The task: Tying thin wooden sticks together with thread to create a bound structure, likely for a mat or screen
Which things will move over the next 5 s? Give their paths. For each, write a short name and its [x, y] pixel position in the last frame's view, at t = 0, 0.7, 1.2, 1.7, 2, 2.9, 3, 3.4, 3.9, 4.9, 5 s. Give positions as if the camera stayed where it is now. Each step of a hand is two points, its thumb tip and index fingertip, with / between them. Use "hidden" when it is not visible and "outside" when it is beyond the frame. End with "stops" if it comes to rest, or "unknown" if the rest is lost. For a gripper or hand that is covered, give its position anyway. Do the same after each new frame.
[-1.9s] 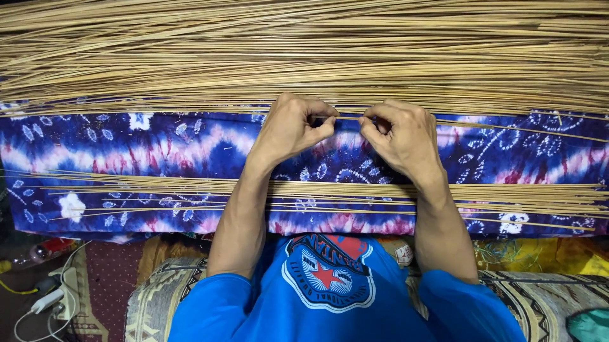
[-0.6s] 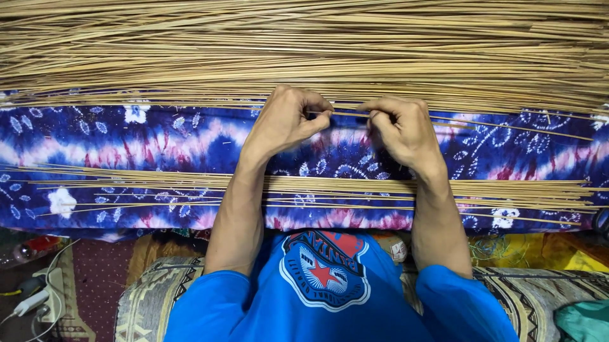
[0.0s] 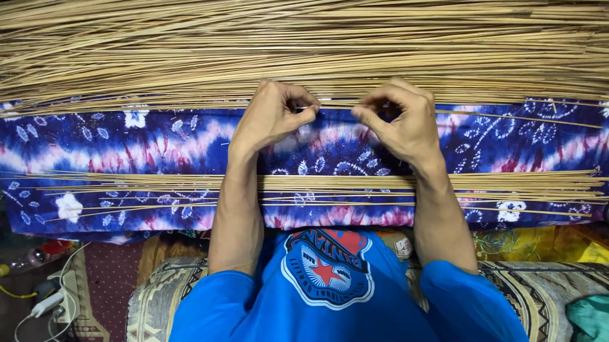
right hand: [357, 108]/[364, 109] [356, 112]/[356, 114] [361, 111]/[350, 113] [359, 113]/[347, 112] [369, 107]/[354, 108] [343, 109]/[341, 109] [343, 107]/[340, 107] [345, 102]/[343, 106] [351, 96]/[351, 103] [371, 86]/[372, 95] [360, 94]/[367, 91]

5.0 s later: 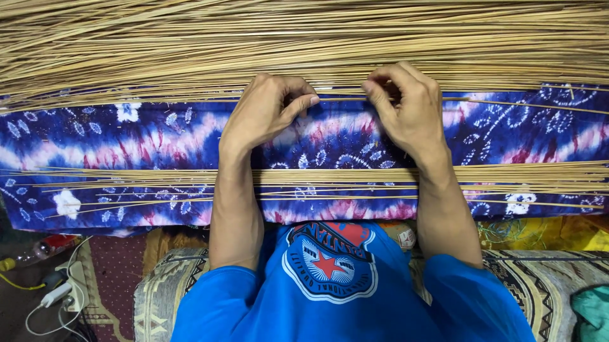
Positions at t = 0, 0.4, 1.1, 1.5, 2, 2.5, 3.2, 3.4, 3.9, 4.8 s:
thin wooden stick: [304, 100] [304, 101] [306, 99] [309, 103] [309, 107] [312, 110] [313, 108] [312, 107] [314, 107] [322, 104]
left hand: [316, 102]/[314, 102] [328, 104]/[328, 103] [314, 103]/[313, 102] [327, 104]/[307, 107] [317, 108]/[318, 109] [320, 109]/[319, 112] [333, 112]/[336, 112] [325, 110]/[328, 110] [320, 112]/[318, 107] [322, 108]/[323, 109]
right hand: [363, 83]/[371, 79] [356, 105]/[357, 104] [361, 106]/[359, 104] [345, 108]/[344, 105] [366, 112]/[362, 110] [356, 113]/[354, 111] [366, 110]/[359, 107] [382, 106]/[376, 106] [384, 105]/[381, 95] [390, 103]/[393, 99]

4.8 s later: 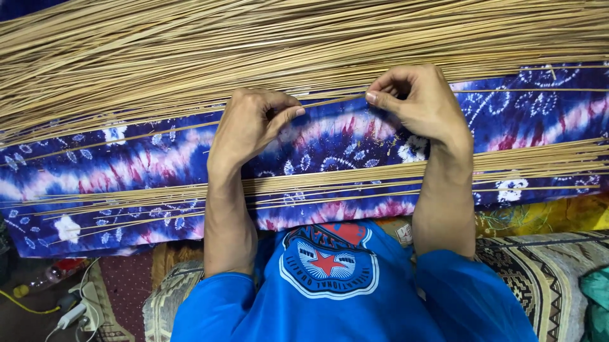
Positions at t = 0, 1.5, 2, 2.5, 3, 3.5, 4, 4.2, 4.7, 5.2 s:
thin wooden stick: [301, 107] [311, 124] [299, 137] [310, 148] [311, 157] hidden hidden hidden hidden hidden
left hand: [300, 111]/[302, 112] [301, 127]/[301, 127] [297, 138]/[298, 139] [283, 153]/[283, 151] [262, 160]/[263, 161] [261, 135]/[253, 138] [297, 77]/[292, 75] [313, 71]/[310, 70] [313, 59]/[311, 59] [314, 63]/[313, 65]
right hand: [369, 100]/[371, 96] [402, 118]/[403, 115] [364, 136]/[365, 132] [402, 141]/[398, 139] [385, 150]/[383, 150] [375, 135]/[377, 130] [392, 59]/[398, 53] [391, 57]/[394, 53] [393, 51]/[395, 49] [390, 54]/[390, 53]

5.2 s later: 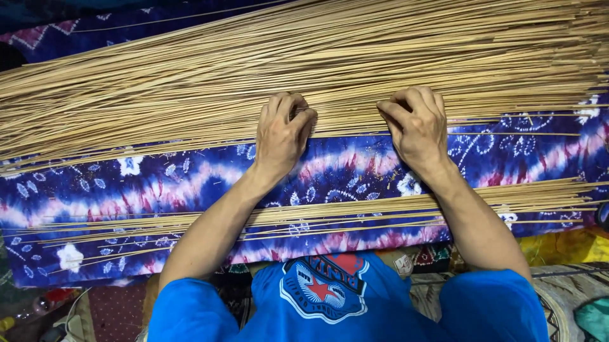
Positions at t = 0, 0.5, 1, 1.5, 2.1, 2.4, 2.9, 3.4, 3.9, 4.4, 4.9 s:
thin wooden stick: hidden hidden hidden [319, 146] [331, 144] [331, 145] [325, 137] [318, 136] stops
left hand: [314, 115]/[313, 117] [316, 119]/[316, 120] [311, 125]/[313, 122] [318, 132]/[323, 127] [326, 133]/[324, 131] stops
right hand: [382, 108]/[382, 108] [378, 114]/[383, 114] [377, 123]/[384, 112] [379, 123]/[384, 119] [382, 131]/[385, 129] [377, 133]/[376, 130] [366, 130]/[378, 136] [367, 130]/[373, 135] stops

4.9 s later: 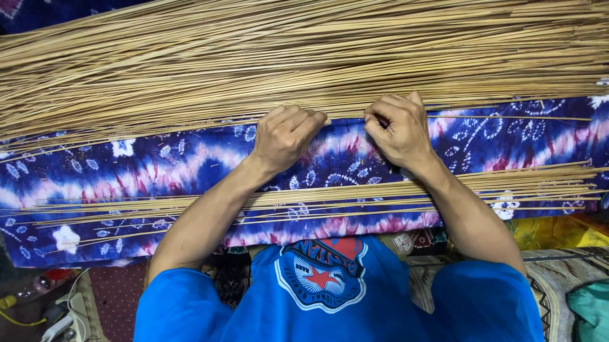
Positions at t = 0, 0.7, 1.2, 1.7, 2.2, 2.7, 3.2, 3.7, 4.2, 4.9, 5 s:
thin wooden stick: [314, 119] [316, 118] [316, 119] [317, 118] [316, 124] [314, 132] stops
left hand: [320, 118]/[318, 120] [317, 115]/[317, 117] [317, 117]/[317, 119] [319, 113]/[317, 111] [338, 128]/[336, 125] [331, 136]/[333, 133] [333, 138]/[334, 137] [328, 139]/[332, 135] [335, 142]/[334, 139] stops
right hand: [365, 116]/[367, 120] [371, 117]/[363, 118] [369, 119]/[364, 119] [383, 114]/[377, 111] [353, 125]/[349, 121] [349, 131]/[344, 129] [351, 134]/[347, 132] stops

